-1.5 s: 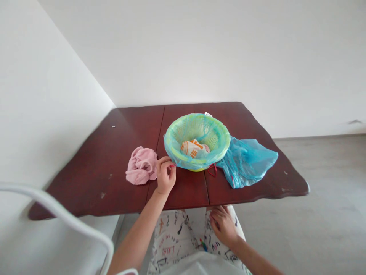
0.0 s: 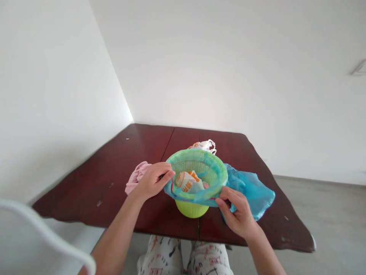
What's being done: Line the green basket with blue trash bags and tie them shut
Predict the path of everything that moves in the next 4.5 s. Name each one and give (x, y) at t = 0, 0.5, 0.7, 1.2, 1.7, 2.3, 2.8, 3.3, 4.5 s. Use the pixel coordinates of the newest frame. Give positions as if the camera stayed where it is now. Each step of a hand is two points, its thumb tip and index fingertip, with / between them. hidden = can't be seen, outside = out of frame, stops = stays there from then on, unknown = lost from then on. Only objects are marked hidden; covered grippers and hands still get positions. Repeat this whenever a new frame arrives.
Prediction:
green plastic basket: (195, 187) (199, 191) (188, 183) stops
blue drawstring trash bag: (196, 179) (201, 188) (203, 192) (201, 185) (203, 181) (193, 174) (190, 169) (194, 166) (197, 164)
left hand: (175, 172)/(166, 182) (184, 173)/(170, 183) (180, 165)/(172, 177) (168, 152)/(162, 163) (172, 127)/(173, 139) (195, 162)/(195, 151) (185, 148)/(192, 144) (156, 122)/(150, 125) (119, 124)/(168, 121)
right hand: (216, 199)/(218, 207) (223, 204)/(231, 218) (232, 191)/(233, 202) (240, 171)/(237, 181) (238, 152)/(235, 160) (215, 150)/(218, 133) (203, 144)/(198, 141) (259, 136)/(245, 155) (278, 139)/(231, 137)

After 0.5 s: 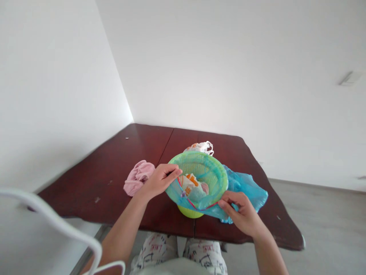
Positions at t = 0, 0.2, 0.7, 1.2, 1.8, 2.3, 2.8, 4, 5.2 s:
green plastic basket: (196, 188) (185, 178) stops
blue drawstring trash bag: (197, 185) (199, 189) (197, 183) (200, 179) (190, 172) (188, 167) (192, 163) (194, 162) (192, 164)
left hand: (182, 170)/(168, 180) (178, 162)/(170, 174) (167, 150)/(161, 161) (172, 127)/(173, 138) (192, 159)/(193, 149) (184, 146)/(190, 142) (158, 121)/(152, 124) (126, 121)/(169, 121) (130, 113)/(149, 128)
right hand: (218, 200)/(225, 213) (227, 188)/(227, 199) (234, 170)/(232, 180) (233, 152)/(230, 160) (211, 149)/(214, 134) (200, 143)/(196, 140) (250, 136)/(238, 153) (266, 139)/(226, 137) (266, 146)/(242, 157)

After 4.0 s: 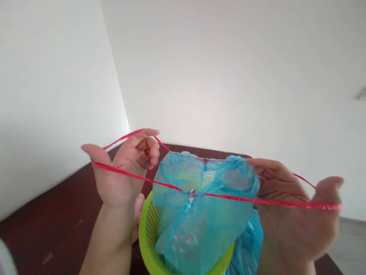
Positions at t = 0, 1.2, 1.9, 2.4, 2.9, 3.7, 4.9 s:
blue drawstring trash bag: (200, 208) (193, 211) (193, 210) (192, 211) (185, 236) (188, 236) (188, 229)
left hand: (65, 141)/(160, 139) (108, 128)/(130, 150) (118, 137)/(137, 121) (136, 142)/(148, 121) (213, 222)/(218, 185) (211, 214)/(191, 213) (178, 193)/(190, 226)
right hand: (340, 176)/(252, 166) (331, 185)/(285, 204) (318, 182)/(277, 154) (275, 173)/(308, 145) (197, 222)/(183, 180) (206, 193)/(210, 174) (214, 215)/(205, 185)

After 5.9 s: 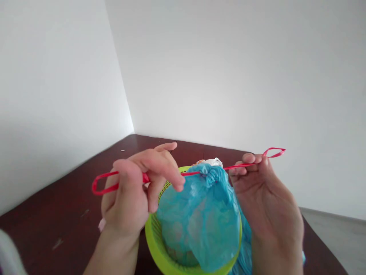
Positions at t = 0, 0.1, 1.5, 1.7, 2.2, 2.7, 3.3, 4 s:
green plastic basket: (193, 228) (193, 228) (193, 228) (193, 228) (193, 228) (198, 228) (198, 219) (202, 213)
blue drawstring trash bag: (201, 216) (198, 212) (196, 217) (193, 218) (225, 189) (242, 181) (254, 176) (269, 191)
pink cloth: (102, 225) (102, 225) (102, 225) (102, 225) (102, 225) (102, 225) (102, 225) (132, 218)
left hand: (119, 157)/(178, 187) (150, 148)/(182, 171) (195, 163)/(199, 185) (203, 176)/(210, 162) (190, 193)/(193, 147) (195, 187)/(189, 163) (184, 172)/(188, 170) (143, 202)/(144, 184)
right hand: (263, 154)/(259, 162) (267, 156)/(264, 166) (221, 171)/(246, 201) (198, 194)/(202, 182) (271, 161)/(274, 155) unknown

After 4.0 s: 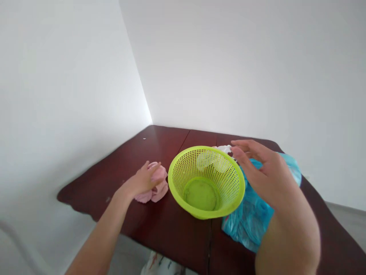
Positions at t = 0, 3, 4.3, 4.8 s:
green plastic basket: (206, 182) (201, 198) (209, 196) (209, 196)
pink cloth: (153, 184) hidden (178, 247) (146, 187)
left hand: (162, 177)/(162, 164) (199, 217)/(176, 187) (210, 239)/(169, 197) unknown

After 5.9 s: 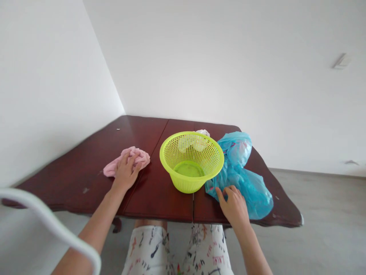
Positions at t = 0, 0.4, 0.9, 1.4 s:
blue drawstring trash bag: (243, 191) (242, 211) (247, 208) (268, 230)
left hand: (139, 161)/(138, 154) (130, 160)/(130, 156) (176, 186)/(167, 171) (178, 176)/(180, 166)
right hand: (217, 188)/(221, 198) (234, 193)/(240, 206) (233, 199)/(234, 207) (258, 208)/(265, 219)

